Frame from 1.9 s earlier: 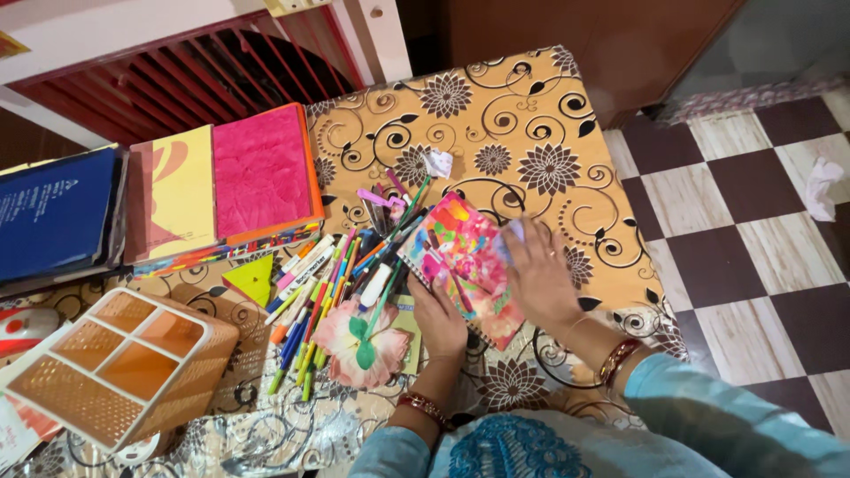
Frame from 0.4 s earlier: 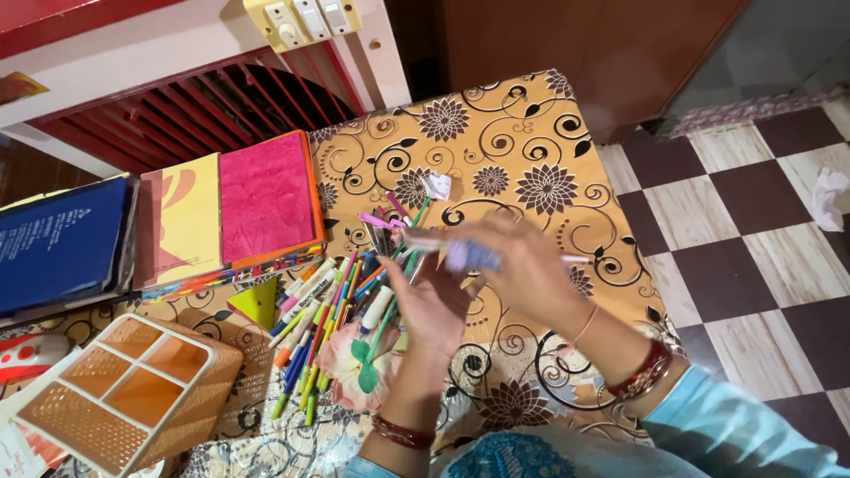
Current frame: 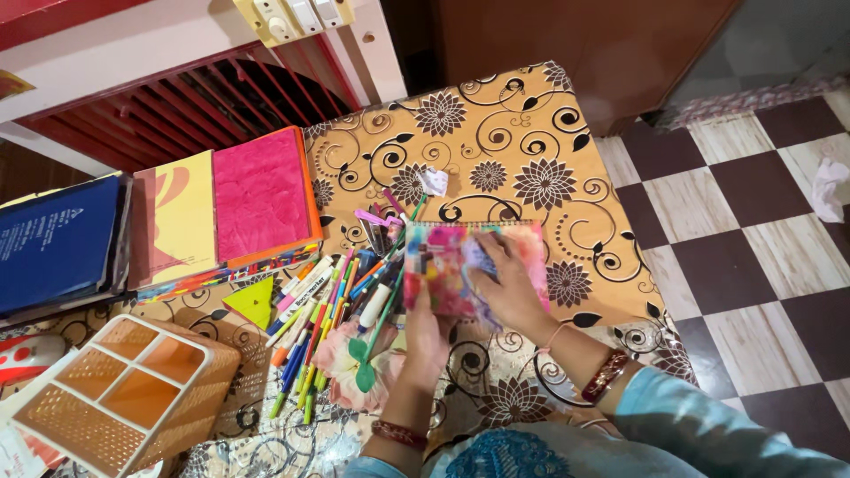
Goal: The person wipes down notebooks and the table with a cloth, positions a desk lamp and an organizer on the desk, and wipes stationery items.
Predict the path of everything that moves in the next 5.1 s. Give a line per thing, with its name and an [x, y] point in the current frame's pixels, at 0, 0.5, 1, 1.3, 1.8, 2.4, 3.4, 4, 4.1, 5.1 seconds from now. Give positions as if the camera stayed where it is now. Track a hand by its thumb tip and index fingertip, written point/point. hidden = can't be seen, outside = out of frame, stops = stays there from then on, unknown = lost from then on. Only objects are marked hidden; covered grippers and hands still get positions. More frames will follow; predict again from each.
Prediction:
colorful spiral notebook: [473, 268] [484, 267] [484, 267] [499, 271] [503, 276] [504, 272] [488, 254] [474, 265] [469, 272] [476, 248]
lavender cloth: [479, 270] [479, 218] [464, 233] [441, 252] [430, 286] [482, 283] [483, 248] [494, 233] [491, 233] [498, 193]
left hand: [423, 282]/[442, 273] [450, 293]/[442, 280] [456, 296]/[444, 280] [455, 307]/[424, 270] [475, 310]/[462, 294] [434, 292]/[455, 282] [418, 286]/[438, 273] [436, 296]/[424, 336] [461, 309]/[428, 303] [454, 282]/[453, 273]
right hand: [470, 279]/[468, 237] [488, 244]/[480, 211] [470, 258]/[460, 222] [466, 268]/[440, 239] [448, 318]/[427, 293] [496, 293]/[491, 272] [497, 271]/[478, 255] [507, 242]/[487, 232] [501, 242]/[483, 233] [509, 212]/[494, 170]

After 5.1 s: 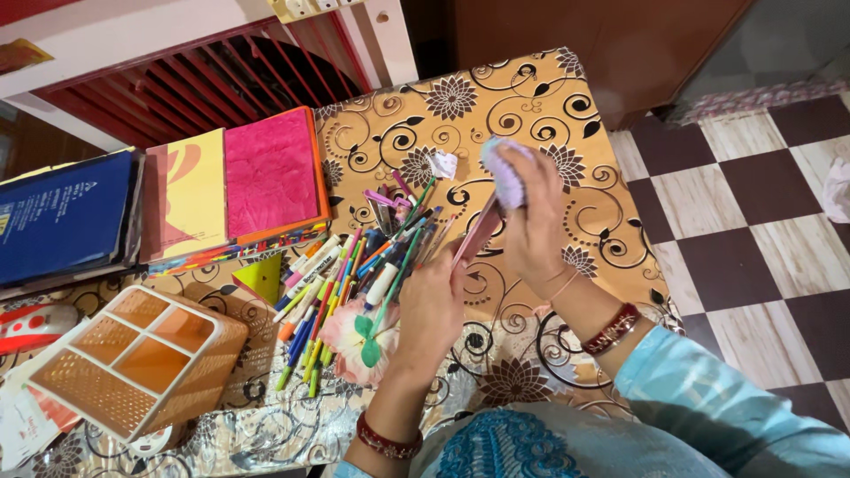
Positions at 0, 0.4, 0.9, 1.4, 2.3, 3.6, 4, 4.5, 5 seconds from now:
colorful spiral notebook: [482, 228] [486, 203] [472, 220] [479, 217] [474, 224] [478, 230] [459, 243] [454, 257] [461, 253]
lavender cloth: [506, 173] [423, 243] [443, 223] [438, 238] [454, 219] [438, 255] [486, 192] [474, 211] [466, 224]
left hand: [459, 262]/[458, 254] [464, 253]/[457, 231] [442, 257]/[445, 245] [444, 264]/[448, 253] [441, 273]/[450, 257] [438, 285]/[448, 275] [446, 274]/[450, 251] [444, 282]/[444, 280] [445, 285]/[447, 268]
right hand: [516, 193]/[503, 149] [428, 257]/[409, 227] [456, 243]/[427, 219] [448, 265]/[417, 247] [457, 253]/[431, 231] [450, 285]/[419, 268] [487, 221]/[462, 196] [472, 245]/[449, 220] [473, 256]/[444, 237]

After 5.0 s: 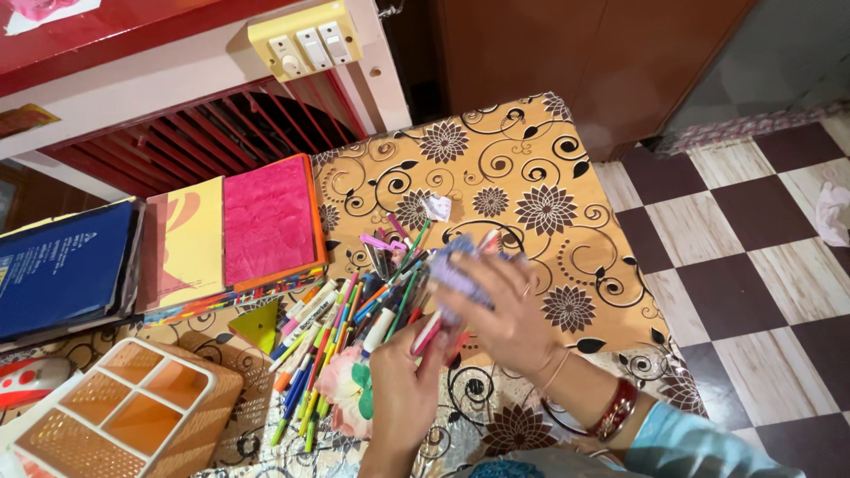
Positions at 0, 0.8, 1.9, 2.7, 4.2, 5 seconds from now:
colorful spiral notebook: [454, 303] [468, 296] [454, 349] [466, 322] [459, 331] [458, 343]
lavender cloth: [458, 275] [440, 304] [455, 276] [422, 307] [450, 291] [464, 278]
left hand: [439, 337]/[442, 319] [448, 349]/[436, 332] [422, 340]/[413, 329] [422, 334]/[418, 316] [432, 357]/[431, 342] [432, 362]/[428, 344]
right hand: [467, 306]/[437, 289] [455, 312]/[431, 287] [470, 301]/[448, 255] [447, 339]/[413, 301] [460, 315]/[441, 292] [475, 293]/[457, 274]

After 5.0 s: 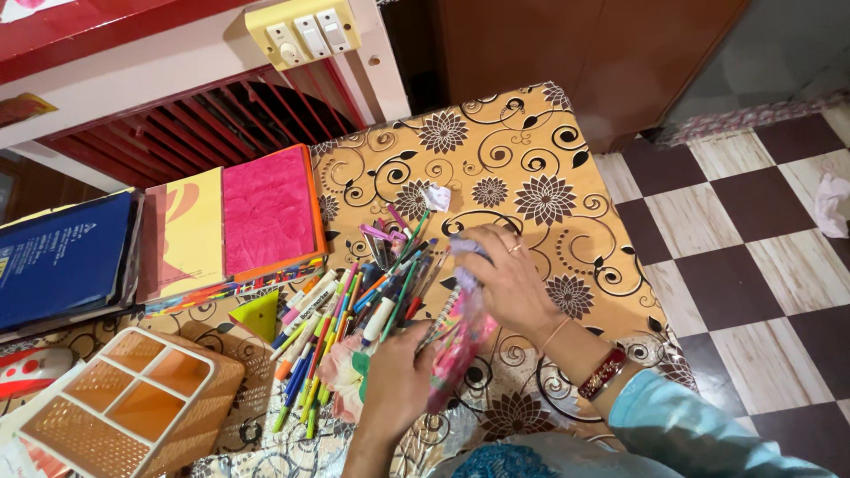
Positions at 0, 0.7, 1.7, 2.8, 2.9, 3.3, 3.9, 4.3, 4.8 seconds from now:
colorful spiral notebook: [461, 325] [483, 321] [481, 317] [372, 265] [356, 264] [308, 253] [277, 203] [276, 200] [263, 201]
lavender cloth: [466, 263] [495, 248] [436, 304] [519, 250] stops
left hand: [434, 344]/[431, 326] [449, 327]/[436, 308] [437, 329]/[441, 314] [310, 305]/[305, 280] [293, 301]/[297, 278] [247, 277]/[251, 263] [251, 243]/[236, 226] [252, 250]/[236, 231] [235, 257]/[220, 229]
right hand: [477, 275]/[460, 257] [508, 267]/[492, 237] [455, 335]/[425, 291] [435, 239]/[417, 232] [418, 238]/[401, 231] [327, 251]/[325, 216] [294, 236]/[295, 204] [298, 230]/[299, 189] [292, 250]/[287, 213]

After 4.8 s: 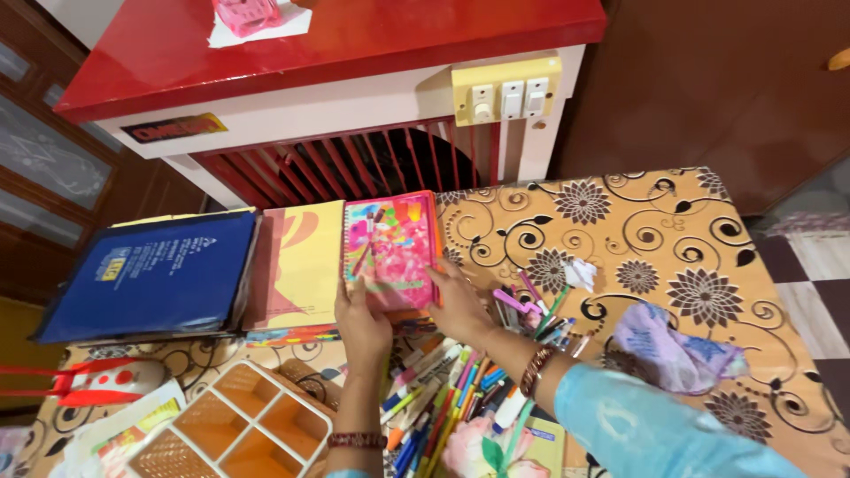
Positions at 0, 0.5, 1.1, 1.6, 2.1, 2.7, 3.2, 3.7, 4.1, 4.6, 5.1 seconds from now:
lavender cloth: [673, 349] [673, 349] [668, 322] [681, 307] [646, 308] [637, 283] [639, 250] [572, 204] [477, 211] [494, 283] [595, 252]
crumpled white paper: [579, 274] [579, 274] [579, 274] [634, 343] [658, 389] stops
pink clips: [518, 304] [518, 304] [541, 334] [561, 360] [550, 368] [538, 378] stops
left hand: [370, 306]/[360, 274] [481, 363]/[476, 333] [552, 314]/[537, 270] [608, 366]/[596, 351] [628, 410]/[609, 385] [599, 269]/[563, 240] [523, 286]/[499, 248] [524, 290]/[481, 252] [526, 293]/[475, 254] [522, 285]/[466, 246] [514, 324]/[484, 291]
right hand: [428, 308]/[427, 267] [596, 339]/[602, 303] [684, 312]/[698, 295] [706, 284]/[713, 275] [678, 278]/[676, 273] [699, 246]/[699, 227] [634, 260]/[673, 229] [576, 231]/[567, 196] [499, 236]/[471, 210] [497, 316]/[479, 290] [611, 259]/[599, 222]

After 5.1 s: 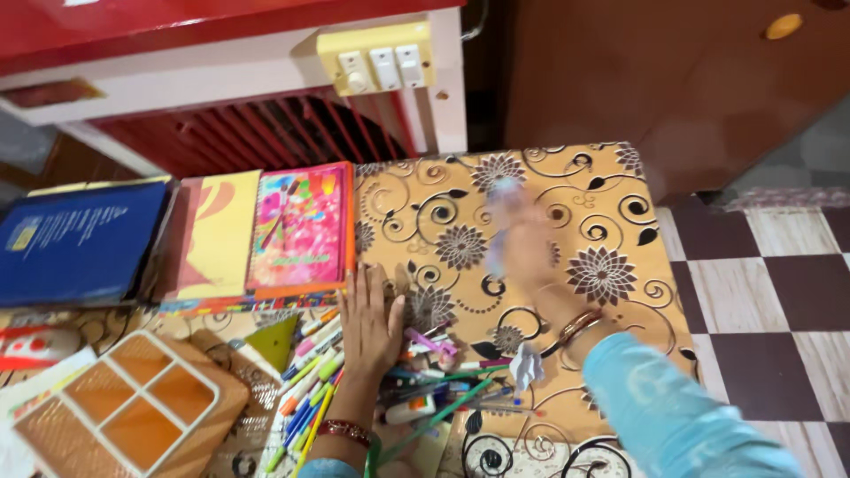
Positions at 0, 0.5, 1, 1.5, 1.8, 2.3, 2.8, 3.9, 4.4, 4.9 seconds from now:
lavender cloth: [502, 226] [419, 276] [557, 245] [439, 306] [427, 295] [364, 281] [31, 368] outside outside outside
red and white desk lamp: [32, 347] [32, 347] [32, 347] [32, 347] [32, 347] [32, 347] [32, 347] outside outside outside
left hand: [399, 298]/[373, 265] [402, 309]/[376, 274] [404, 309]/[388, 276] [408, 311]/[393, 279] [392, 318]/[379, 290] [311, 358]/[295, 325] [12, 375]/outside outside outside outside
right hand: [510, 233]/[501, 196] [441, 296]/[404, 269] [566, 262]/[549, 224] [446, 324]/[435, 298] [445, 304]/[414, 283] [369, 314]/[369, 303] outside/[15, 344] outside outside outside

